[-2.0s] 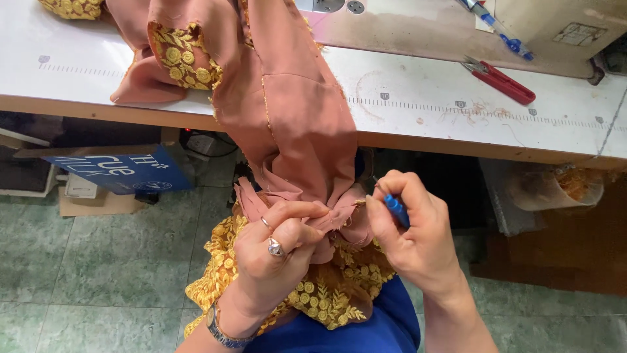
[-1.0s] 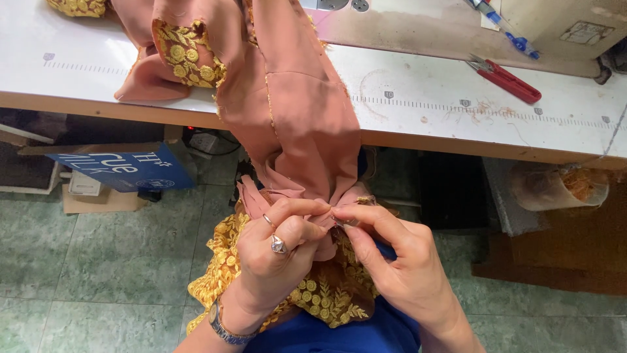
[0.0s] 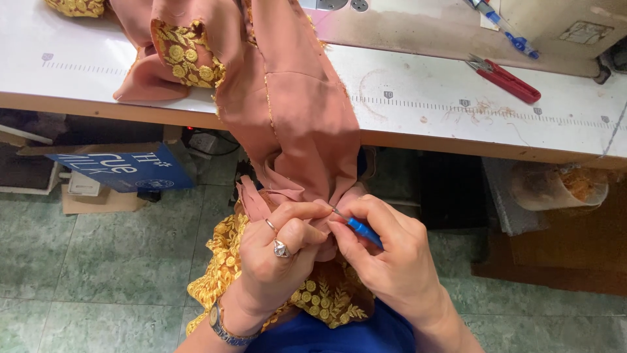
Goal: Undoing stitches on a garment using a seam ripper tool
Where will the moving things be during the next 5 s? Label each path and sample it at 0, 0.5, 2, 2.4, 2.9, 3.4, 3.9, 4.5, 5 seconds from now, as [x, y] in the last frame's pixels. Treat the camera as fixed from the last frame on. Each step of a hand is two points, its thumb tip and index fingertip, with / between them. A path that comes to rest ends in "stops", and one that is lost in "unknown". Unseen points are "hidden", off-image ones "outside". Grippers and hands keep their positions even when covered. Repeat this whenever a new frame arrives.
blue-handled seam ripper: [361, 229] [389, 211] [376, 242] [386, 227] [382, 218] [379, 240] [395, 240] [392, 205] [387, 223]
left hand: [323, 223]/[313, 238] [313, 223]/[311, 241] [325, 222]/[320, 235] [323, 222]/[319, 235] [328, 214]/[329, 227] [314, 208]/[328, 227] [316, 209]/[329, 229] [318, 209]/[315, 239] [318, 206]/[319, 235]
right hand: [334, 223]/[340, 225] [363, 209]/[370, 210] [350, 230]/[337, 212] [357, 219]/[349, 198] [356, 212]/[350, 200] [350, 227]/[338, 208] [365, 216]/[354, 204] [371, 202]/[377, 206] [360, 217]/[362, 218]

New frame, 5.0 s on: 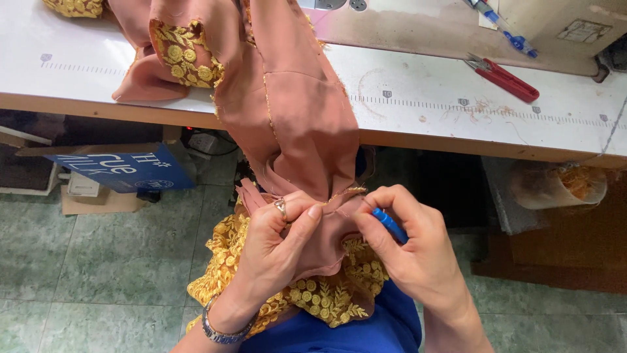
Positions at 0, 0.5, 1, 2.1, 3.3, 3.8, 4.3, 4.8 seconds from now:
blue-handled seam ripper: [387, 223] [378, 241] [378, 241] [363, 222] [381, 242] [379, 242] [375, 244] [403, 231]
left hand: [318, 205]/[320, 235] [311, 203]/[307, 236] [313, 206]/[324, 228] [325, 216]/[335, 221] [320, 216]/[331, 213] [321, 217]/[334, 212] [324, 217]/[335, 214] [324, 218]/[337, 217]
right hand: [360, 216]/[362, 217] [351, 228]/[341, 207] [350, 227]/[340, 209] [339, 219]/[346, 219] [351, 230]/[339, 207] [350, 230]/[339, 209] [348, 228]/[342, 207] [376, 210]/[369, 205]

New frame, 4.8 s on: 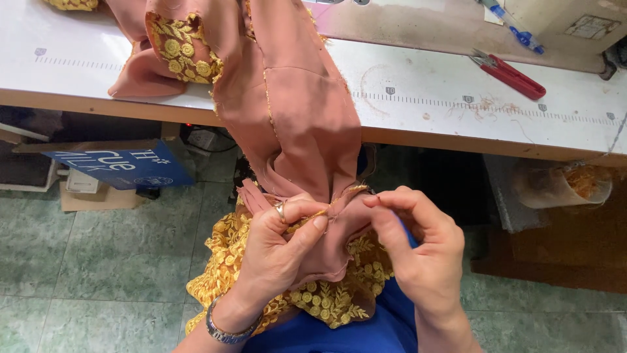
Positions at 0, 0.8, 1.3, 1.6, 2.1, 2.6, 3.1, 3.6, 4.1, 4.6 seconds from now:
blue-handled seam ripper: [406, 231] [383, 226] [414, 170] [519, 91] [528, 80] [548, 111] [375, 222] [368, 220] [372, 219] [373, 214]
left hand: [324, 218]/[338, 216] [321, 214]/[339, 219] [283, 196]/[301, 204] [301, 202]/[311, 220] [304, 204]/[322, 212] [310, 206]/[322, 218] [315, 212]/[322, 224] [318, 215]/[327, 220] stops
right hand: [378, 210]/[371, 205] [353, 215]/[358, 217] [398, 163]/[398, 168] [480, 93]/[483, 94] [493, 87]/[496, 86] [513, 92]/[503, 95] [337, 216]/[337, 216] [335, 215]/[339, 219] [336, 216]/[336, 216] [344, 212]/[347, 216]

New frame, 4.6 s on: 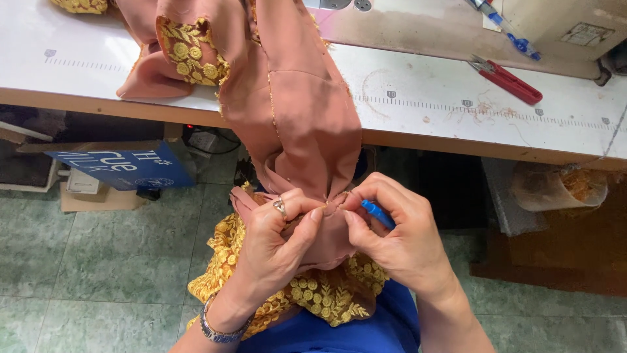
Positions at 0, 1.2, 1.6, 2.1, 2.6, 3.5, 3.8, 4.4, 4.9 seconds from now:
blue-handled seam ripper: [375, 213] [554, 103] [564, 111] [568, 113] [588, 104] [364, 197] [450, 186] [387, 219] [352, 237]
left hand: [318, 211]/[328, 217] [316, 213]/[326, 224] [318, 212]/[326, 225] [319, 214]/[327, 225] [319, 213]/[327, 224] [289, 228]/[296, 229] [236, 192]/[257, 179] [282, 187]/[284, 205] [297, 195]/[284, 211]
right hand: [346, 211]/[350, 214] [528, 95]/[513, 116] [541, 108]/[529, 125] [543, 123]/[538, 131] [542, 111]/[551, 114] [336, 208]/[329, 208] [401, 146]/[403, 141] [369, 190]/[349, 166] [323, 223]/[314, 193]

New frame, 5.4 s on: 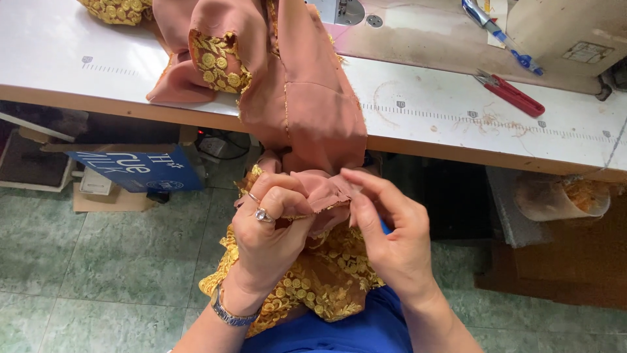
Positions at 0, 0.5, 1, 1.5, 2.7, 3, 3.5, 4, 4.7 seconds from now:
blue-handled seam ripper: [383, 226] [375, 200] [376, 191] [396, 178] [562, 106] [554, 105] [467, 175] [386, 207] [364, 234]
left hand: [310, 196]/[302, 211] [318, 199]/[301, 216] [317, 202]/[312, 206] [318, 204]/[314, 215] [290, 194]/[304, 191] [293, 195]/[307, 193] [290, 201]/[312, 189] [308, 206]/[312, 208] [305, 198]/[323, 210]
right hand: [353, 197]/[343, 175] [334, 202]/[332, 187] [348, 184]/[350, 191] [380, 176]/[383, 175] [527, 100]/[521, 97] [526, 114]/[528, 110] [427, 164]/[426, 162] [362, 200]/[357, 195] [337, 222]/[323, 200]

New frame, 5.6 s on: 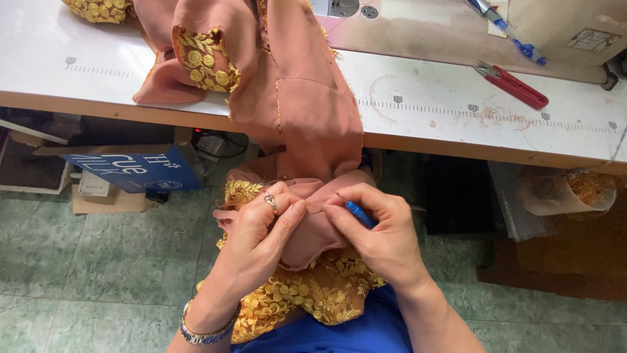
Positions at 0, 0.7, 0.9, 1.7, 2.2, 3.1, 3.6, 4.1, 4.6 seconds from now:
blue-handled seam ripper: [358, 214] [364, 215] [363, 218] [370, 217] [402, 182] [482, 156] [381, 209] [366, 234] [362, 232]
left hand: [302, 201]/[292, 233] [306, 201]/[314, 210] [308, 202]/[312, 213] [309, 205]/[310, 212] [284, 197]/[294, 206] [306, 199]/[310, 195] [318, 205]/[317, 194] [308, 205]/[304, 222] [307, 207]/[307, 217]
right hand: [327, 208]/[329, 209] [332, 216]/[333, 210] [332, 217]/[328, 207] [338, 216]/[346, 217] [386, 178]/[388, 177] [439, 146]/[440, 143] [357, 198]/[348, 199] [340, 224]/[329, 207] [336, 224]/[326, 208]

